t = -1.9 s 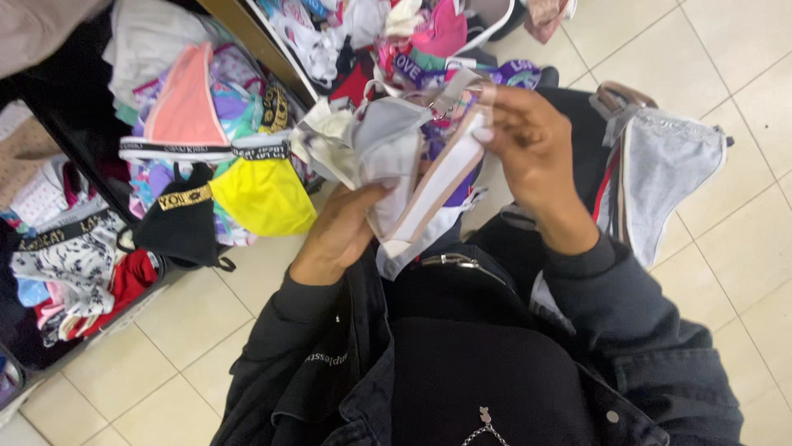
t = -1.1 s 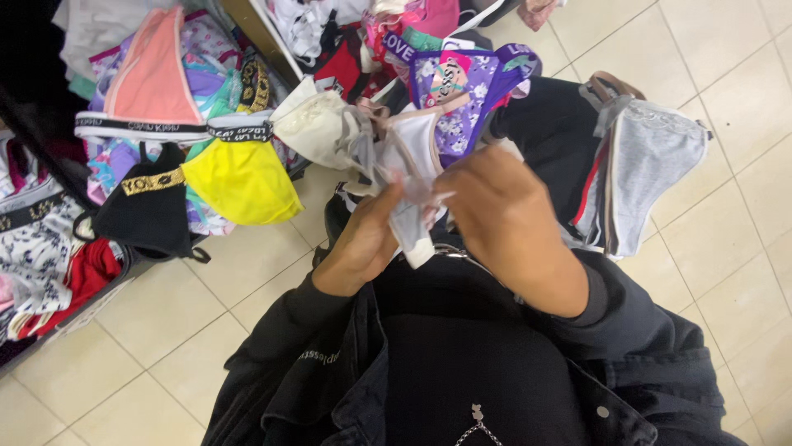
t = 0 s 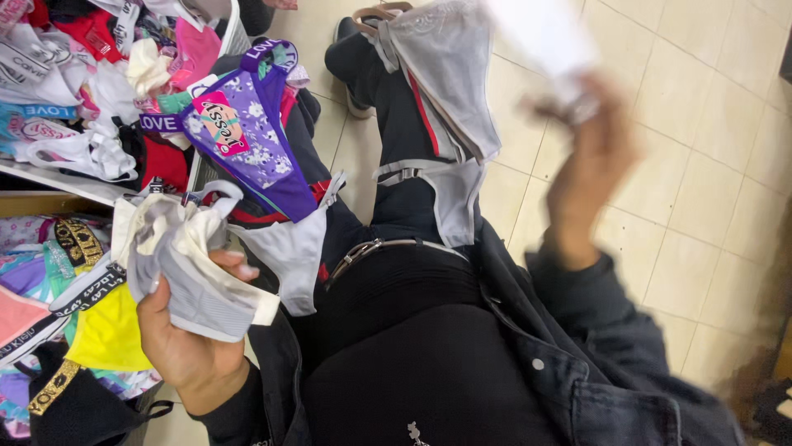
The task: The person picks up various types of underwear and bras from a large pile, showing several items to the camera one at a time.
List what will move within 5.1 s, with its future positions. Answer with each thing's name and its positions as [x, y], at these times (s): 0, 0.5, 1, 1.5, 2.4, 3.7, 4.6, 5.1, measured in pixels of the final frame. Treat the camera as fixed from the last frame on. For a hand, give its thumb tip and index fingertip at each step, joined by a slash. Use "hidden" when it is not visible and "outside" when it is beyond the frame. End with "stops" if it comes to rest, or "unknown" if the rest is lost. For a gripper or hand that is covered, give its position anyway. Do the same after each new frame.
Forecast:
white thong with beige lace trim: [538, 35] [448, 80] stops
grey thong: [198, 279] [300, 241] [356, 218] [488, 191] [432, 201] stops
cream underwear: [167, 225] [307, 200] [356, 268] [281, 272] [329, 263] [125, 235] stops
cream thong with lilac waistband: [146, 67] [146, 67] [146, 67] [146, 67] [146, 67] [146, 67] [147, 31] [303, 157]
left hand: [162, 286]/[204, 245] [314, 245]/[341, 200] [353, 246]/[388, 236] [296, 288]/[321, 263] [342, 302]/[354, 263] [131, 121]/[120, 111] [64, 21]/[97, 10] [239, 145]/[234, 153]
right hand: [586, 105]/[572, 89] [467, 191]/[496, 167] [449, 232]/[415, 235] [562, 166]/[544, 172] [379, 273]/[330, 246] [366, 157]/[346, 155] [299, 93]/outside [307, 157]/[327, 129]

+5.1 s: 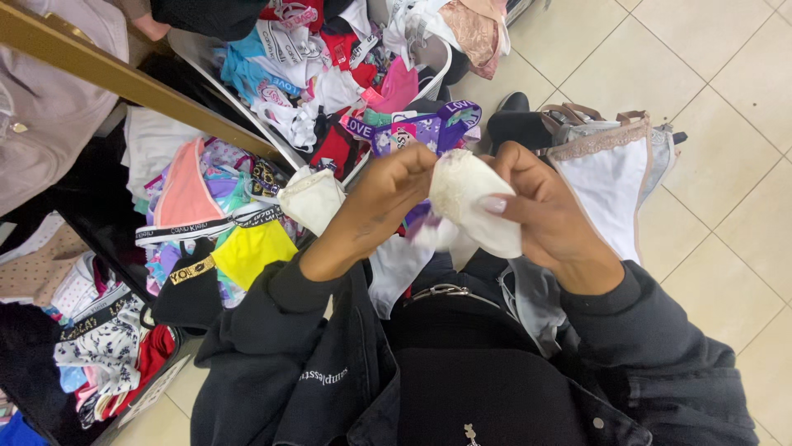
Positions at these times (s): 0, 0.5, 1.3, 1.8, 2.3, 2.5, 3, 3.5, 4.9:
cream thong with lilac waistband: [473, 201] [393, 258] [280, 224] [292, 245] [305, 196] [321, 200] stops
red underwear with black lace trim: [334, 149] [334, 149] [334, 149] [334, 149] [334, 149] [334, 149] [323, 114] [359, 42] [616, 168]
left hand: [440, 175]/[433, 179] [390, 250]/[406, 236] [218, 296]/[226, 288] [215, 242]/[209, 268] [349, 215]/[326, 177] [329, 148]/[326, 165] [341, 137]/[326, 133] [362, 62]/[360, 30] [556, 165]/[551, 138]
right hand: [484, 205]/[507, 191] [450, 231]/[424, 165] [355, 203]/[331, 182] [360, 179]/[362, 164] [408, 142]/[386, 112] [454, 168]/[434, 131] [525, 219]/[508, 176] [497, 165]/[475, 137] [666, 149]/[747, 108]

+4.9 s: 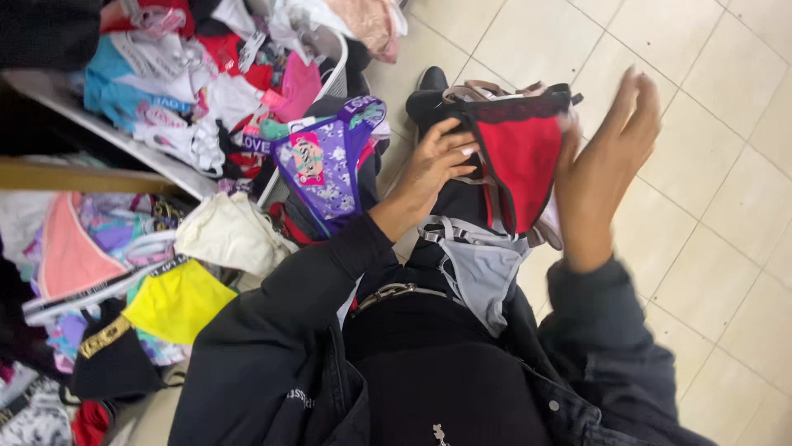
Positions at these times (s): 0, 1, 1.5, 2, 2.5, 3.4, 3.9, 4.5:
red underwear with black lace trim: [520, 155] [505, 139] [500, 149] stops
pink thong: [297, 87] [297, 87] [297, 87] [285, 96] [246, 95] [264, 11] [330, 51] [299, 64]
left hand: [468, 157]/[459, 128] [491, 197]/[464, 134] [216, 127]/[229, 98] [285, 125]/[284, 113] [245, 78]/[235, 89] [172, 60]/[227, 48] [116, 82]/[163, 81] [74, 130]/[60, 94]
right hand: [560, 128]/[619, 82] [520, 171]/[565, 128] [454, 169]/[491, 116] [459, 167]/[492, 118] [477, 194]/[495, 130] outside outside outside

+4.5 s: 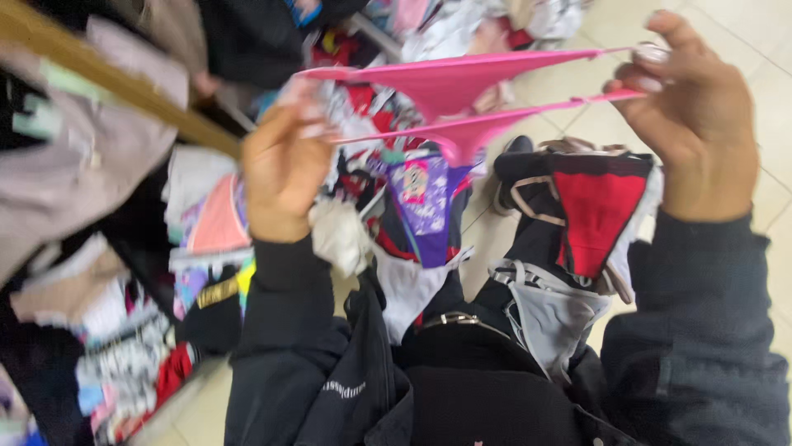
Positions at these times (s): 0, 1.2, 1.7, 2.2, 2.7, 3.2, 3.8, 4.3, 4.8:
pink thong: [460, 99] [319, 303] [307, 296] [317, 289] [334, 260] [262, 323] [260, 287] [248, 284] [268, 270]
left hand: [304, 114]/[306, 90] [338, 279]/[325, 231] [350, 280]/[328, 242] [368, 314]/[342, 299] [325, 288]/[327, 275] [228, 344]/[231, 357] [215, 303]/[223, 308] [202, 288]/[208, 299] [303, 261]/[283, 240]
right hand: [655, 72]/[656, 34] [348, 278]/[349, 264] [332, 312]/[333, 290] [354, 291]/[354, 247] [406, 203]/[396, 170] [357, 264]/[328, 233] [319, 231]/[303, 210] [281, 236]/[268, 211] [347, 240]/[329, 212]

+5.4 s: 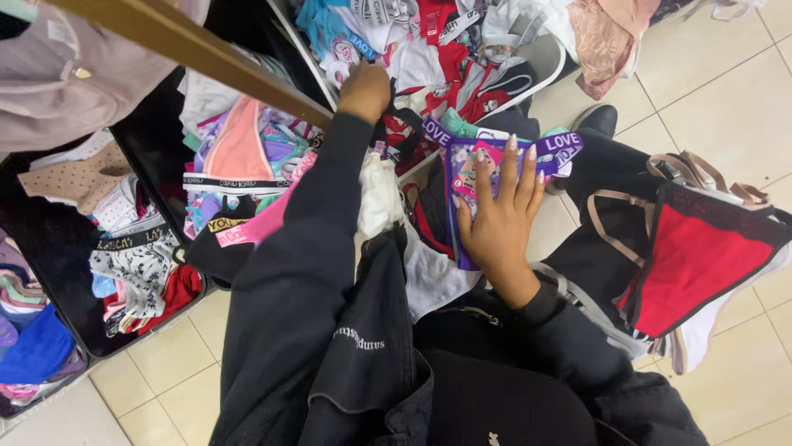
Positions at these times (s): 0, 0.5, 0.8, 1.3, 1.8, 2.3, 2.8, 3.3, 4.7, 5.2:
white thong with buckle straps: [337, 72] [378, 88] [419, 59] [480, 194] [444, 272] [470, 291] outside [509, 340] [630, 354] outside
left hand: [378, 94]/[378, 89] [364, 64]/[364, 62] [392, 39]/[370, 43] [499, 116]/[461, 110] [446, 175]/[452, 129] [397, 157]/[410, 169] [695, 382]/[634, 362] [570, 347]/[554, 185] [455, 175]/[466, 145] [528, 251]/[537, 217]
right hand: [462, 207]/[480, 164] [459, 209]/[474, 163] [461, 207]/[479, 166] [465, 260]/[482, 222] [483, 278]/[518, 295] [639, 371]/[628, 353] [700, 344]/[705, 307] [507, 331]/[506, 332] outside outside

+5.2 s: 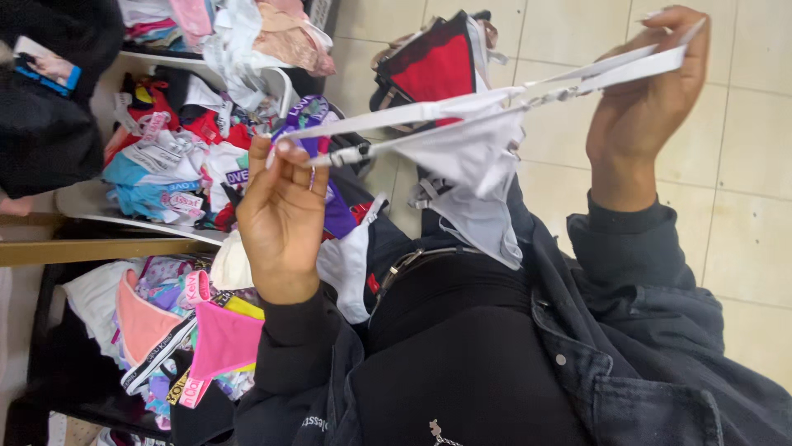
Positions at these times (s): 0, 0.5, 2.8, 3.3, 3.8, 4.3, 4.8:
white thong with buckle straps: [470, 139] [495, 218] [481, 203] stops
black underwear: hidden hidden [76, 82] [331, 104] outside outside outside
left hand: [279, 167]/[263, 146] [362, 227]/[359, 201] [25, 75]/[9, 123] [284, 222]/[295, 180] [288, 221]/[293, 189] [209, 201]/[213, 206] [229, 200]/[216, 203]
right hand: [681, 33]/[656, 37] [626, 141]/[628, 142] [406, 170]/[403, 157] [382, 48]/[403, 70] outside outside [358, 13]/[348, 9]

